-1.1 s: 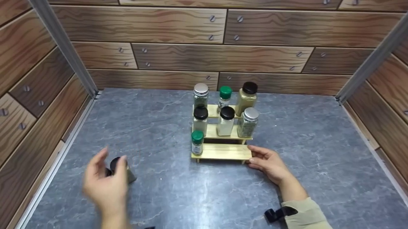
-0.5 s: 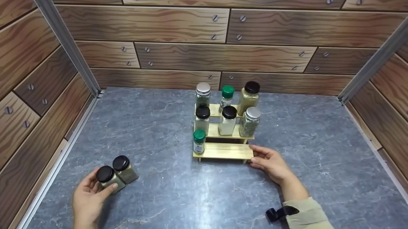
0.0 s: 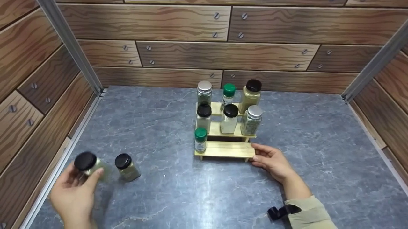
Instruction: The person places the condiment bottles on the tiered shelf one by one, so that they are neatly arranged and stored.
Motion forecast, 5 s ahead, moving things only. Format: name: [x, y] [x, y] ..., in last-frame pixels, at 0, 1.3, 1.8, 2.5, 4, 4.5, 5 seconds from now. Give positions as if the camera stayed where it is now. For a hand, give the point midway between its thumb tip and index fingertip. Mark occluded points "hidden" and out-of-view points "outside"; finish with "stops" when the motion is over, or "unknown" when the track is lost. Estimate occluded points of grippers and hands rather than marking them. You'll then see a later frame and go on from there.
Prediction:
black-lidded jar of gray-green spice: [91, 166] [231, 141] stops
black-lidded jar of olive-yellow spice: [127, 167] [127, 167] [127, 167] [127, 167] [183, 161] [262, 148] [261, 145]
left hand: [103, 166] [238, 142] [233, 140] [195, 149] [189, 157] [266, 146] [263, 145]

